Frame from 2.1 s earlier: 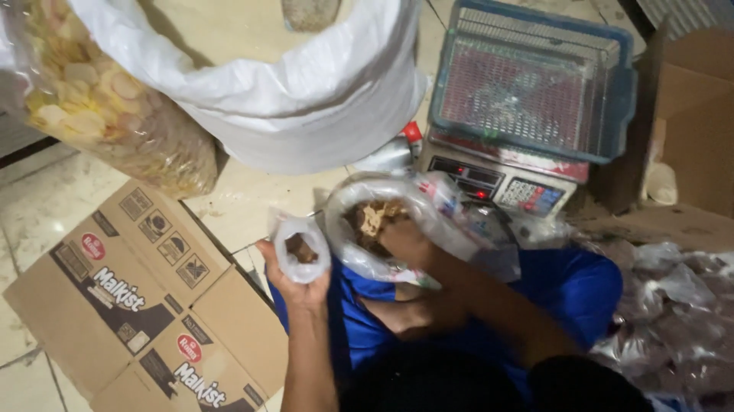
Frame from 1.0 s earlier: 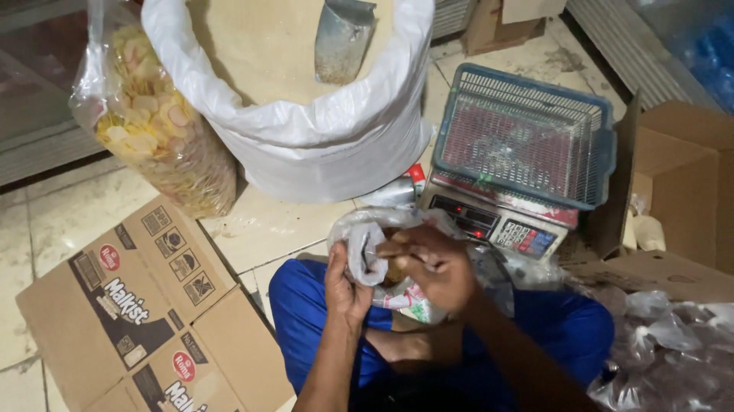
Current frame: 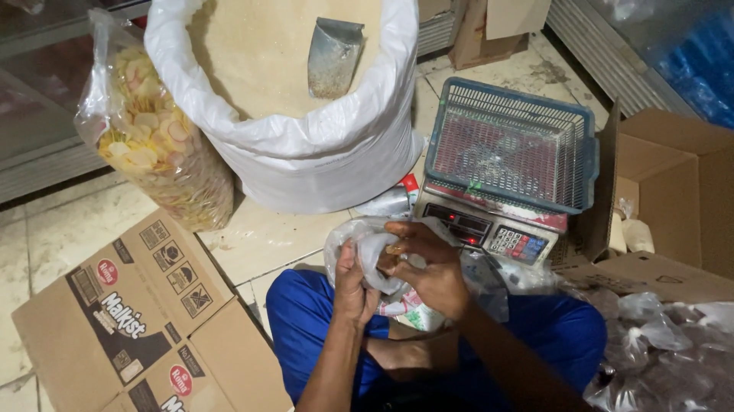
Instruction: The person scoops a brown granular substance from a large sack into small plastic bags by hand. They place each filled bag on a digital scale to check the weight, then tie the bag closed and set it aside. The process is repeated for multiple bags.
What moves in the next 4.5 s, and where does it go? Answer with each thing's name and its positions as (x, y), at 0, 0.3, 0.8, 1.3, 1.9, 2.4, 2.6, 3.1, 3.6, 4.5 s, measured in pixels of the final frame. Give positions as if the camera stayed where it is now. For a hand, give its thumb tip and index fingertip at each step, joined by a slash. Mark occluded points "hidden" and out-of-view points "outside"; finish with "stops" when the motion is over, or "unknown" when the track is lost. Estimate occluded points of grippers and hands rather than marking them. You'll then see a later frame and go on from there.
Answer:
small clear plastic bag: (376, 261) (382, 261) (388, 270) (394, 266) (392, 265) (370, 261) (368, 262) (291, 284) (294, 305) (308, 295)
left hand: (361, 250)/(362, 237) (364, 253)/(365, 238) (382, 262)/(376, 239) (374, 249)/(382, 230) (381, 265)/(383, 232) (355, 243)/(364, 251) (347, 247)/(355, 241) (277, 279)/(295, 271) (263, 298)/(294, 279) (277, 285)/(308, 279)
right hand: (384, 263)/(392, 254) (390, 268)/(389, 263) (394, 272)/(403, 263) (407, 267)/(413, 264) (407, 259)/(406, 250) (362, 250)/(363, 235) (360, 250)/(362, 227) (386, 257)/(379, 246) (350, 259)/(348, 254) (382, 270)/(380, 242)

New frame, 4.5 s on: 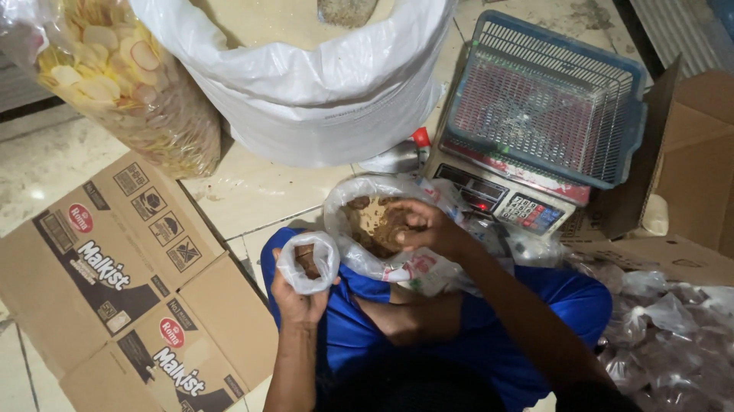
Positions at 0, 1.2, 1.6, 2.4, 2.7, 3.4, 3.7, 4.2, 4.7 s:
small clear plastic bag: (309, 262) (295, 270) (316, 266) (368, 239) (371, 243) (338, 228) (342, 215) (335, 230) (347, 226)
round brown sugar chunk: (393, 227) (367, 219) (393, 224) (382, 248) (381, 251) hidden hidden hidden hidden
left hand: (274, 249)/(310, 245) (260, 261)/(285, 250) (289, 255)/(302, 240) (356, 245)/(354, 213) (353, 253)/(355, 212) (313, 229)/(321, 176) (326, 209)/(319, 172) (335, 233)/(324, 191) (286, 247)/(320, 193)
right hand: (392, 239)/(390, 206) (372, 216)/(361, 200) (411, 228)/(400, 203) (390, 266)/(376, 248) (386, 271)/(373, 262) (354, 267)/(371, 263) (356, 235)/(363, 238) (359, 240)/(362, 247) (363, 214)/(363, 185)

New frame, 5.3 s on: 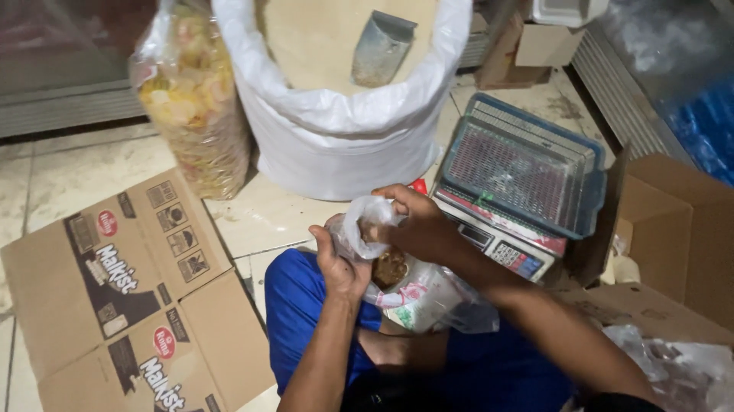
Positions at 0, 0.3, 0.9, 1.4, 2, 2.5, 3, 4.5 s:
small clear plastic bag: (365, 228) (367, 225) (284, 271) (289, 306) (317, 270) (349, 246) (365, 255) (456, 217)
left hand: (309, 226)/(343, 222) (309, 226)/(350, 215) (247, 257)/(281, 259) (257, 293)/(278, 282) (284, 259)/(298, 257) (321, 238)/(336, 233) (324, 240)/(362, 237) (422, 203)/(438, 197)
right hand: (374, 230)/(374, 195) (372, 233)/(378, 211) (380, 248)/(376, 238) (383, 247)/(374, 241) (372, 249)/(368, 249) (359, 255)/(360, 246) (367, 253)/(363, 231) (469, 211)/(459, 196)

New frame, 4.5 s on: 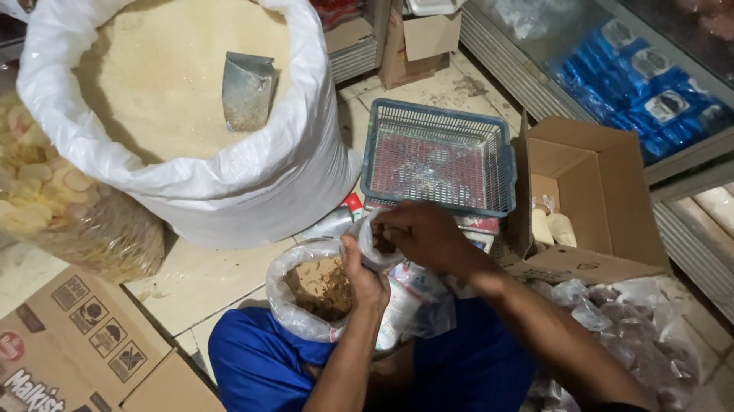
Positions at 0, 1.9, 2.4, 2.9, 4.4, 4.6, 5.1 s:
small clear plastic bag: (378, 240) (428, 178) stops
right hand: (385, 233)/(371, 221) (365, 328)/(358, 317) (361, 316)/(356, 304) (327, 307)/(329, 313) (459, 163)/(455, 157) (466, 167)/(467, 157) (447, 174)/(443, 171)

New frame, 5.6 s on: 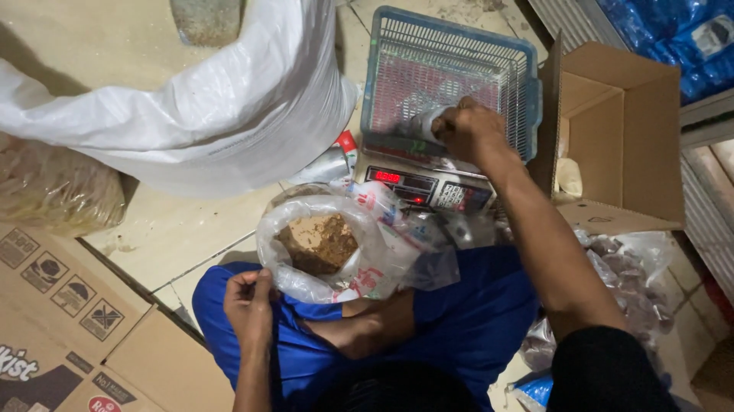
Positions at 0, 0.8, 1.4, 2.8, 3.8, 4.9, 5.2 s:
right hand: (444, 131)/(441, 138) (323, 239)/(327, 226) (329, 246)/(330, 240) (457, 128)/(454, 130) (304, 267)/(310, 267) (395, 201)/(395, 203) (464, 123)/(463, 121)

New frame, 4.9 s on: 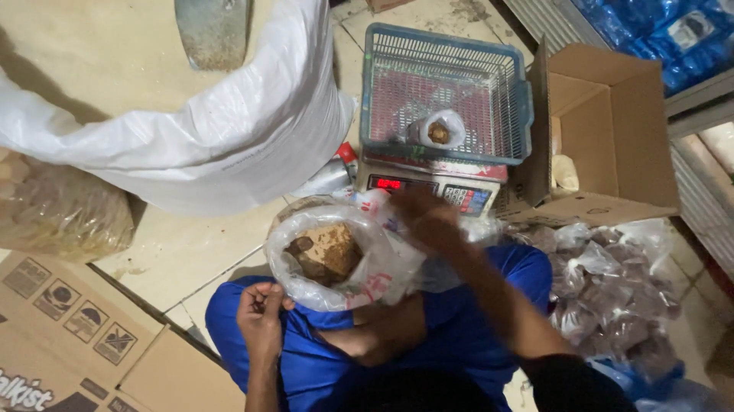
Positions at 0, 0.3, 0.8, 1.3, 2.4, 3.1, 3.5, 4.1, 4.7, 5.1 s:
small clear plastic bag: (440, 130) (440, 130) (440, 130) (440, 130) (447, 124) (442, 114) (391, 180) (312, 241) (320, 240) (322, 248)
left hand: (277, 286)/(271, 289) (276, 290)/(270, 292) (279, 286)/(273, 289) (278, 288)/(273, 290) (439, 118)/(422, 108) (425, 105)/(422, 104) (379, 178)/(374, 162) (296, 247)/(290, 244) (296, 253)/(285, 248) (311, 228)/(298, 224)
right hand: (400, 206)/(401, 208) (460, 126)/(459, 125) (395, 248)/(395, 246) (322, 285)/(326, 288) (465, 140)/(468, 141) (453, 115)/(455, 110) (406, 174)/(397, 164) (324, 233)/(324, 224) (340, 239)/(340, 228) (318, 223)/(316, 201)

